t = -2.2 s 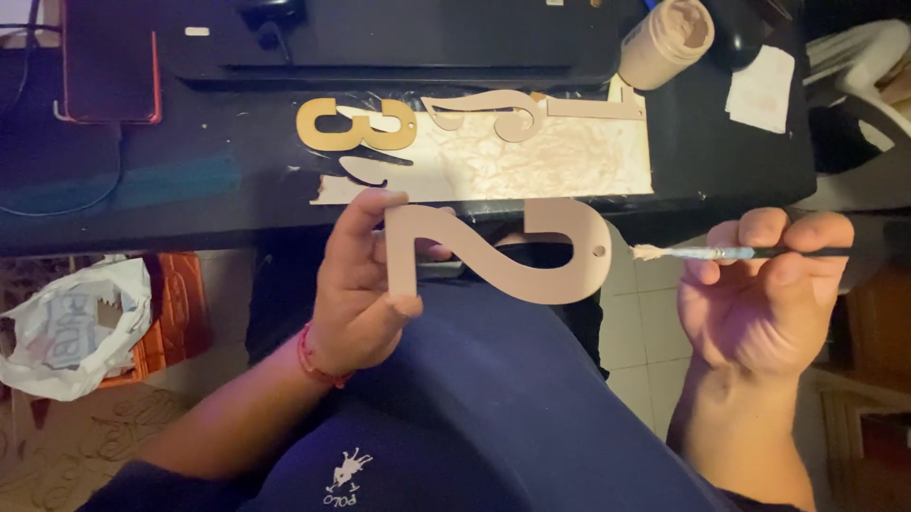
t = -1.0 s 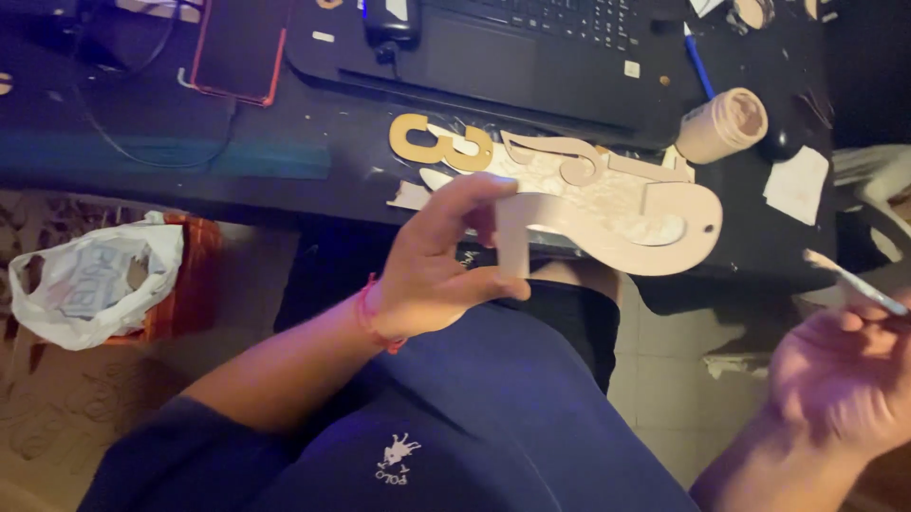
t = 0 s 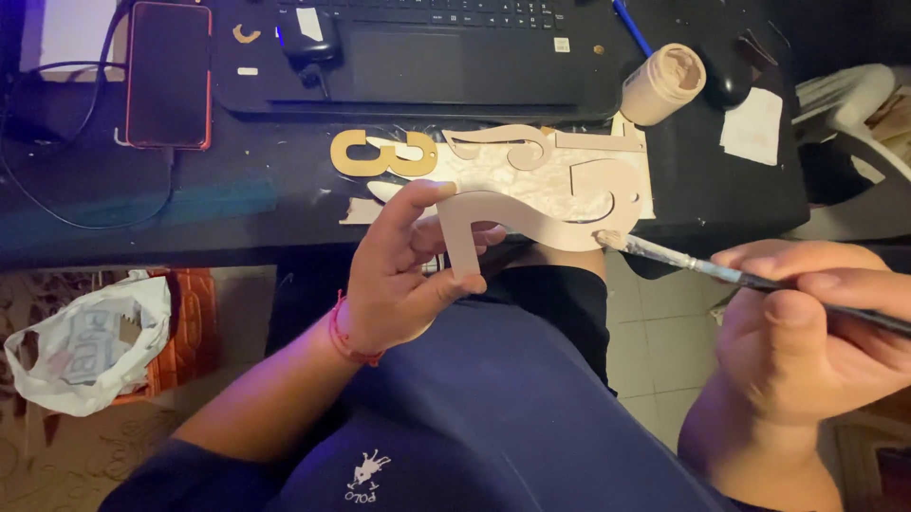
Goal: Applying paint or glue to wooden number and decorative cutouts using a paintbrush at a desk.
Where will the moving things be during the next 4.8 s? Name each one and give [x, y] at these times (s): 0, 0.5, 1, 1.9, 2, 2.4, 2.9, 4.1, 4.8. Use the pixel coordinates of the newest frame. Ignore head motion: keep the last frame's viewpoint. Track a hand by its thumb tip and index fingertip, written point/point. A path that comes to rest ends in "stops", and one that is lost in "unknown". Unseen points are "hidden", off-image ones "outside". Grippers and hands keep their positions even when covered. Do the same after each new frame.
pink wooden number 2: [538, 226] [542, 240] [535, 217] [566, 226] [564, 224] [564, 228] [564, 237] [554, 249] [545, 251]
black-handled paintbrush: [754, 282] [765, 297] [712, 309] [615, 331] [601, 341] [612, 322] [630, 304] [631, 330] [589, 347]
left hand: [479, 286]/[446, 196] [487, 300]/[459, 223] [505, 281]/[481, 200] [520, 294]/[493, 211] [519, 292]/[493, 211] [516, 295]/[491, 211] [514, 305]/[492, 218] [511, 303]/[494, 207] [501, 307]/[488, 212]
right hand: [795, 300]/[821, 291] [795, 335]/[829, 318] unknown

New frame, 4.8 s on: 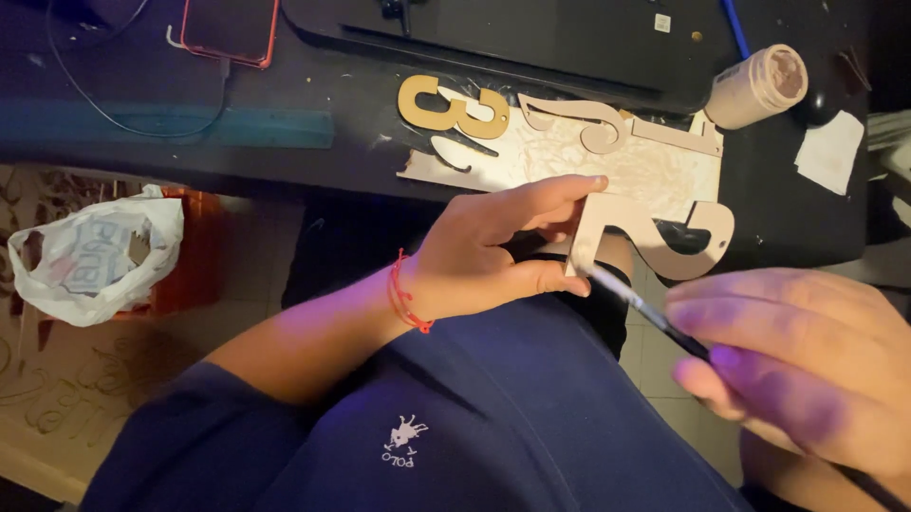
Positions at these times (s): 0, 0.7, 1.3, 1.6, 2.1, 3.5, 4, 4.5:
pink wooden number 2: [651, 239] [650, 239] [639, 247] [638, 252] [634, 254] [576, 207] [663, 189] [659, 185]
black-handled paintbrush: [697, 350] [713, 320] [760, 324] [765, 273] [757, 267] [827, 343] [817, 384] [832, 371]
left hand: [582, 289]/[596, 185] [576, 283]/[587, 182] [572, 290]/[588, 191] [576, 289]/[599, 187] [573, 289]/[594, 180] [566, 240]/[561, 165] [657, 210]/[671, 151] [654, 170]/[647, 144]
right hand: [679, 375]/[707, 347] [714, 365]/[739, 324] [763, 341]/[810, 335] [747, 294]/[792, 281] [737, 298]/[803, 283] [883, 398]/[858, 369] [848, 388]/[835, 404] [867, 374]/[850, 406]

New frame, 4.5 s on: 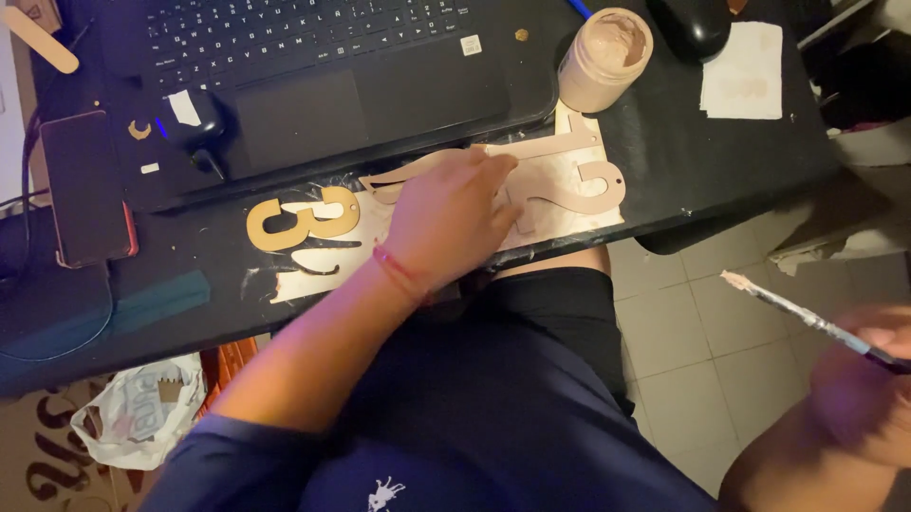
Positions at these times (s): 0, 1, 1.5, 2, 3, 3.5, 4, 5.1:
pink wooden number 2: [562, 193] hidden hidden hidden hidden [797, 282] hidden hidden
black-handled paintbrush: [840, 336] outside outside outside [793, 313] outside hidden [692, 318]
wooden number 1: [544, 145] [708, 239] [654, 285] [604, 277] [538, 305] [562, 157] [553, 167] [553, 167]
wooden swirl cutout: [416, 169] [416, 169] [416, 169] [416, 169] [416, 169] [416, 169] [416, 169] [472, 229]
left hand: [515, 206]/[500, 182] [613, 256]/[608, 289] [515, 310]/[451, 328] [531, 324]/[473, 278] [497, 350]/[514, 327] [543, 168]/[534, 153] [493, 129]/[486, 101] [455, 258]/[439, 238]
right hand: [880, 333]/[878, 373] [821, 239]/[904, 235] [874, 240]/outside [772, 250]/[864, 246] [678, 264]/[729, 219] [872, 281]/[894, 229] [827, 241]/[833, 244] [645, 338]/[656, 308]

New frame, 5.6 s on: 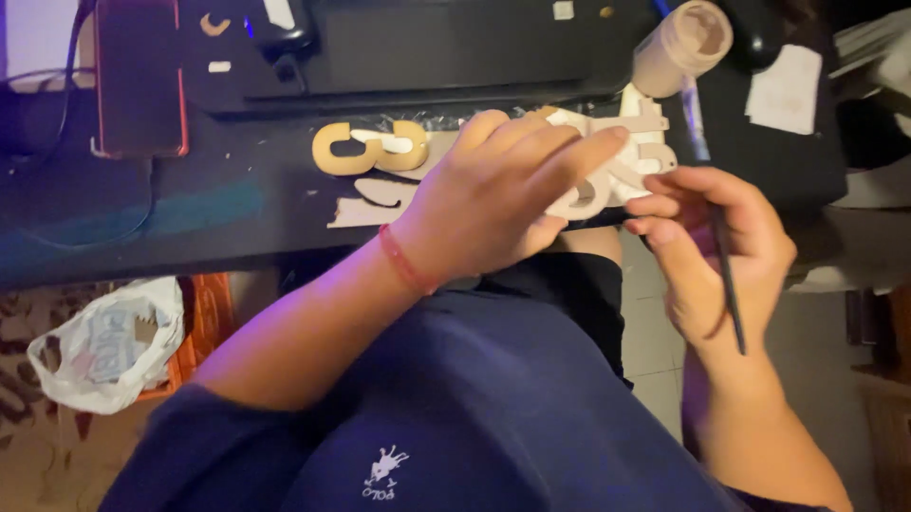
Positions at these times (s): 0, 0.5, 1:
black-handled paintbrush: [715, 213] [764, 219] [867, 253]
wooden swirl cutout: [576, 178] [644, 149] [739, 181]
left hand: [552, 211]/[611, 137] [590, 258]/[600, 84] [530, 167]/[535, 76]
right hand: [654, 222]/[678, 181] [689, 200]/[707, 175] [775, 241]/[812, 206]

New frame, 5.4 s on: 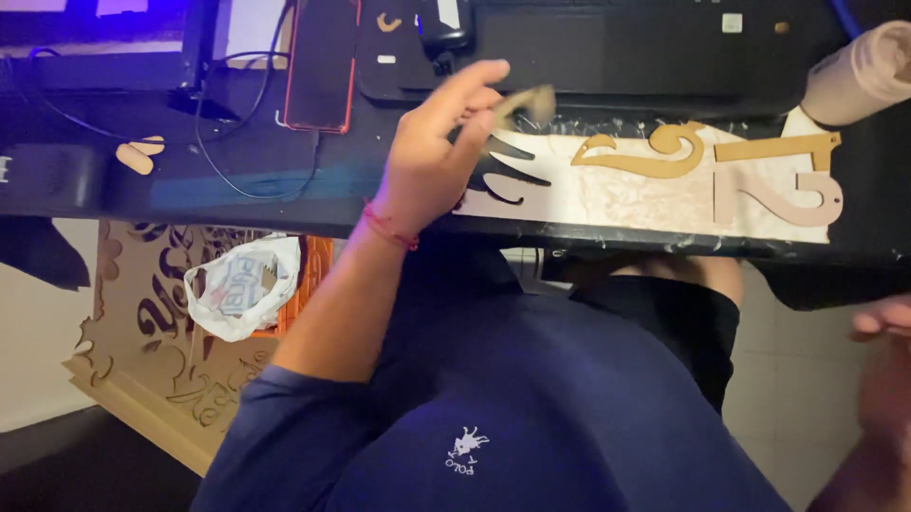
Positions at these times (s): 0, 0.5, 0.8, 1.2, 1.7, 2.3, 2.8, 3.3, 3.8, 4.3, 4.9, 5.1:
black-handled paintbrush: hidden [753, 237] [676, 257] [866, 275] outside outside outside outside outside outside [880, 321] [840, 343]
tan wooden number 3: [515, 108] [638, 156] [643, 182] [671, 199] [662, 214] [543, 208] [449, 254] [465, 258] [554, 186] [685, 171] [656, 210] [650, 207]
left hand: [484, 113]/[500, 72] [607, 138]/[610, 80] [626, 152]/[682, 130] [622, 186]/[698, 234] [635, 241]/[650, 221] [540, 214]/[542, 207] [459, 249]/[476, 270] [473, 244]/[494, 275] [541, 192]/[556, 194] [661, 228]/[681, 224] [633, 272]/[658, 259] [630, 267]/[654, 260]
right hand: outside/[892, 319] [663, 264]/[726, 214] [615, 272]/[627, 273] [733, 299]/[784, 292] outside outside outside outside outside outside [866, 332]/[887, 297] [823, 338]/[835, 308]

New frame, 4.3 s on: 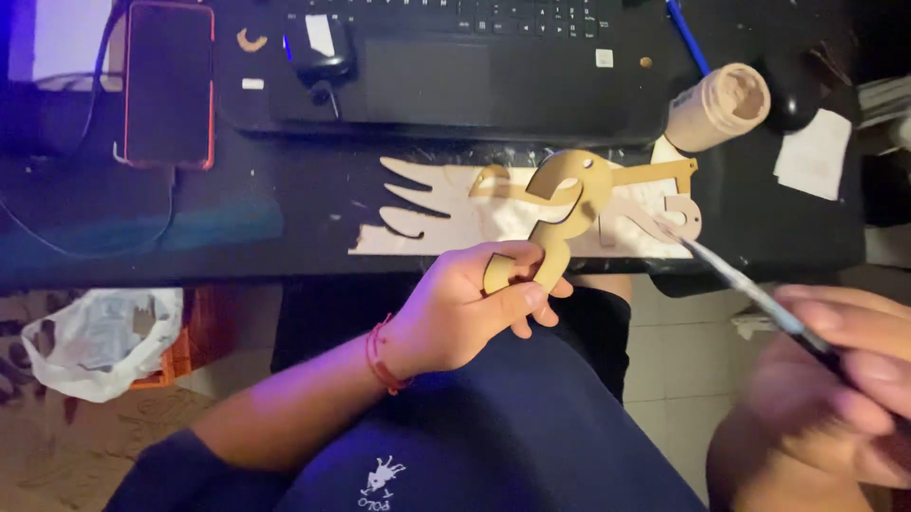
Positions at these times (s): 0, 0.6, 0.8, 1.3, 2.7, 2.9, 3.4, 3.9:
black-handled paintbrush: [804, 337] [715, 409] [687, 430] [720, 400] [688, 308] [766, 291] [782, 299] [741, 320]
tan wooden number 3: [555, 230] [530, 280] [524, 277] [523, 278] [525, 291] [523, 296] stops
left hand: [538, 289]/[557, 281] [514, 346]/[537, 323] [511, 342]/[534, 325] [507, 340]/[527, 321] [505, 352]/[526, 337] [502, 354]/[524, 338] [499, 356]/[523, 338] [500, 359]/[523, 348]
right hand: [880, 435]/[870, 356] [705, 423]/[718, 383] [673, 428]/[680, 393] [734, 428]/[751, 404] [744, 366]/[784, 383] [830, 334]/[851, 349] [854, 331]/[808, 325] [821, 356]/[813, 370]

